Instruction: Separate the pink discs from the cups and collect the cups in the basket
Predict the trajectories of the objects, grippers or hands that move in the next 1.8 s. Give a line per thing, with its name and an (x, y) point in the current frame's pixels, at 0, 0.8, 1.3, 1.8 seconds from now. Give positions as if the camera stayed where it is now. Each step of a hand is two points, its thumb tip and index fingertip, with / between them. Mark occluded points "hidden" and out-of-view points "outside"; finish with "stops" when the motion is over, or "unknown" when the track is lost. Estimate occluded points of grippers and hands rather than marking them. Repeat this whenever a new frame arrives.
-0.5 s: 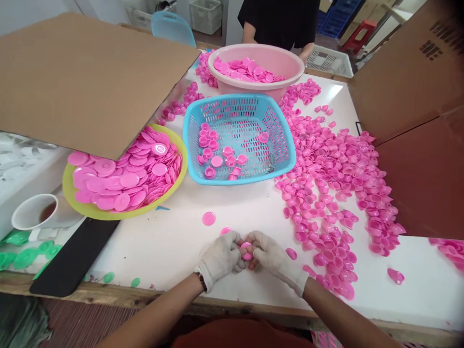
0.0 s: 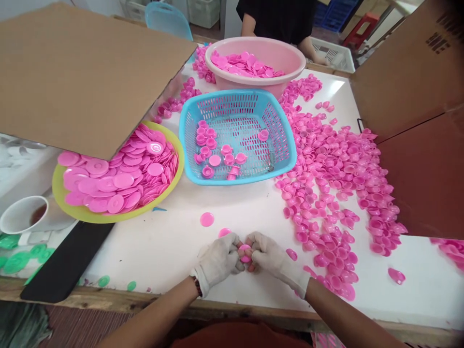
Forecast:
black smartphone: (70, 260) (70, 260) (71, 253) (164, 266)
small pink cup with disc: (245, 253) (244, 258) (223, 247) hidden
left hand: (242, 252)/(241, 253) (247, 264)/(245, 252) (79, 271)/(59, 248) (143, 279)/(169, 251)
right hand: (248, 254)/(246, 248) (242, 253)/(243, 256) (226, 242)/(223, 234) (228, 247)/(223, 241)

